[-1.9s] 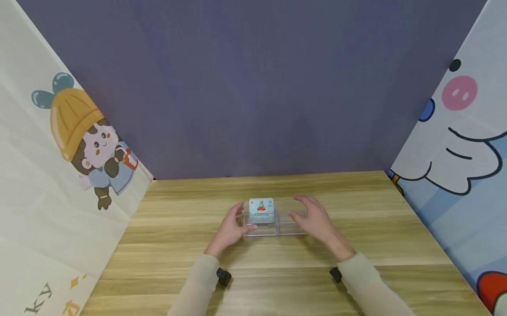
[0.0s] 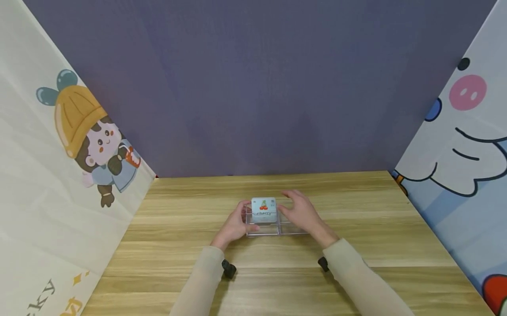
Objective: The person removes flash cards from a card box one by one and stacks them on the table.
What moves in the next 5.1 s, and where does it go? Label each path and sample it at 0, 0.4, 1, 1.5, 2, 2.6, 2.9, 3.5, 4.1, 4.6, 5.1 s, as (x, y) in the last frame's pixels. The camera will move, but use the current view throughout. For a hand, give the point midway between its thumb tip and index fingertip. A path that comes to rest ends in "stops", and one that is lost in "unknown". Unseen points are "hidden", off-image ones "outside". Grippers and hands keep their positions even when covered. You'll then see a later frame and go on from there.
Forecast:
light blue cherry flash card: (264, 210) (264, 210) (264, 210) (264, 210) (264, 209) (264, 205) (265, 203) (265, 201) (268, 201) (272, 206) (277, 211)
right hand: (281, 200) (277, 199) (271, 200) (270, 203) (271, 202) (272, 198) (271, 196) (272, 194) (276, 193) (280, 197) (285, 202)

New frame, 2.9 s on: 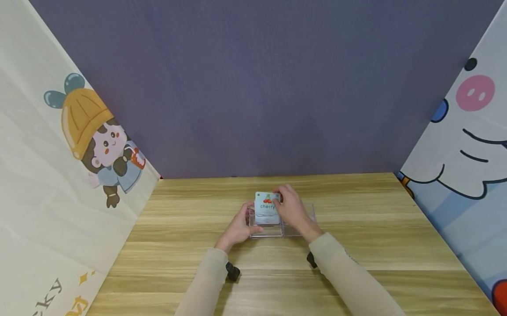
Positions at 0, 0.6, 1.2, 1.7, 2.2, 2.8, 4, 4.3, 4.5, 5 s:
light blue cherry flash card: (268, 205) (269, 203) (271, 203) (275, 207) (280, 212) (286, 216) (294, 232) (294, 235) (295, 239) (296, 243)
right hand: (275, 198) (275, 195) (280, 195) (284, 199) (288, 204) (295, 208) (303, 224) (303, 228) (304, 230) (305, 235)

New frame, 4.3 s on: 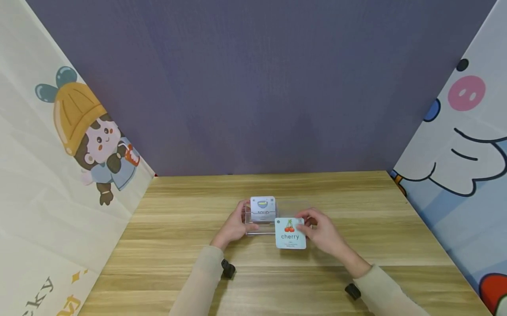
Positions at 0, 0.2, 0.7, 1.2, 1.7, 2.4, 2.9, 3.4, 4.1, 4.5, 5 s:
light blue cherry flash card: (290, 233) (291, 236) (292, 240) (292, 245) (294, 246) (295, 254) (297, 257) (299, 252) stops
right hand: (300, 225) (300, 228) (301, 232) (300, 236) (301, 238) (302, 246) (303, 249) (303, 246) (304, 227) (302, 218) (297, 211)

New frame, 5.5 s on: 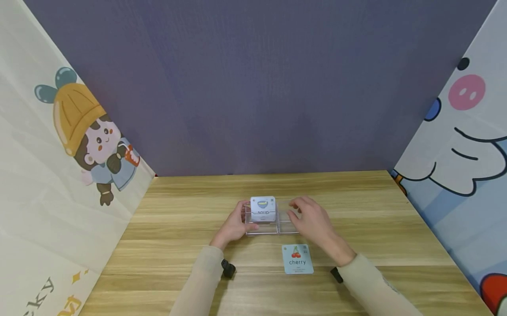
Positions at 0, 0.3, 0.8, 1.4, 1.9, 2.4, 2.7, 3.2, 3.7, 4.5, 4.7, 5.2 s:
right hand: (291, 211) (289, 208) (286, 202) (283, 199) (279, 197) (276, 197) (276, 197) (274, 198) (271, 201) (272, 199) stops

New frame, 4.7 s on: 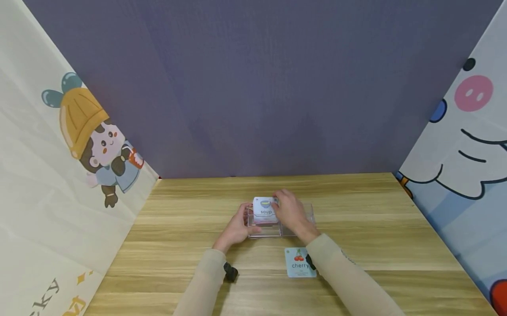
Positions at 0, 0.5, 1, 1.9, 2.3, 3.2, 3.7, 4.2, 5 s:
pale lavender soup flash card: (265, 209) (266, 206) (266, 204) (269, 202) (270, 203) (276, 207) (280, 210) (285, 212) (291, 216)
right hand: (274, 201) (273, 198) (274, 197) (278, 193) (280, 194) (286, 197) (290, 200) (295, 203) (303, 207)

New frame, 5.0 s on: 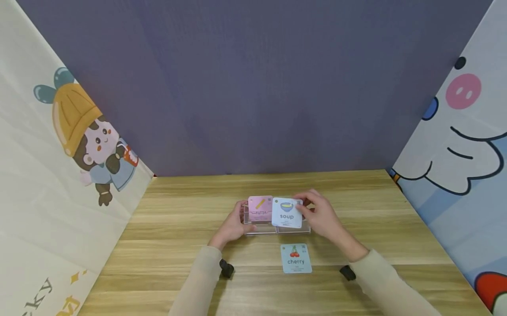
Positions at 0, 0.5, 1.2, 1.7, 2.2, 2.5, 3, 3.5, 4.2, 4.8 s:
pale lavender soup flash card: (287, 212) (290, 218) (292, 226) (295, 233) (296, 239) (295, 244) (296, 250) (296, 255) stops
right hand: (298, 204) (300, 209) (303, 217) (305, 224) (305, 230) (304, 235) (305, 240) (304, 245) (302, 249) (301, 249)

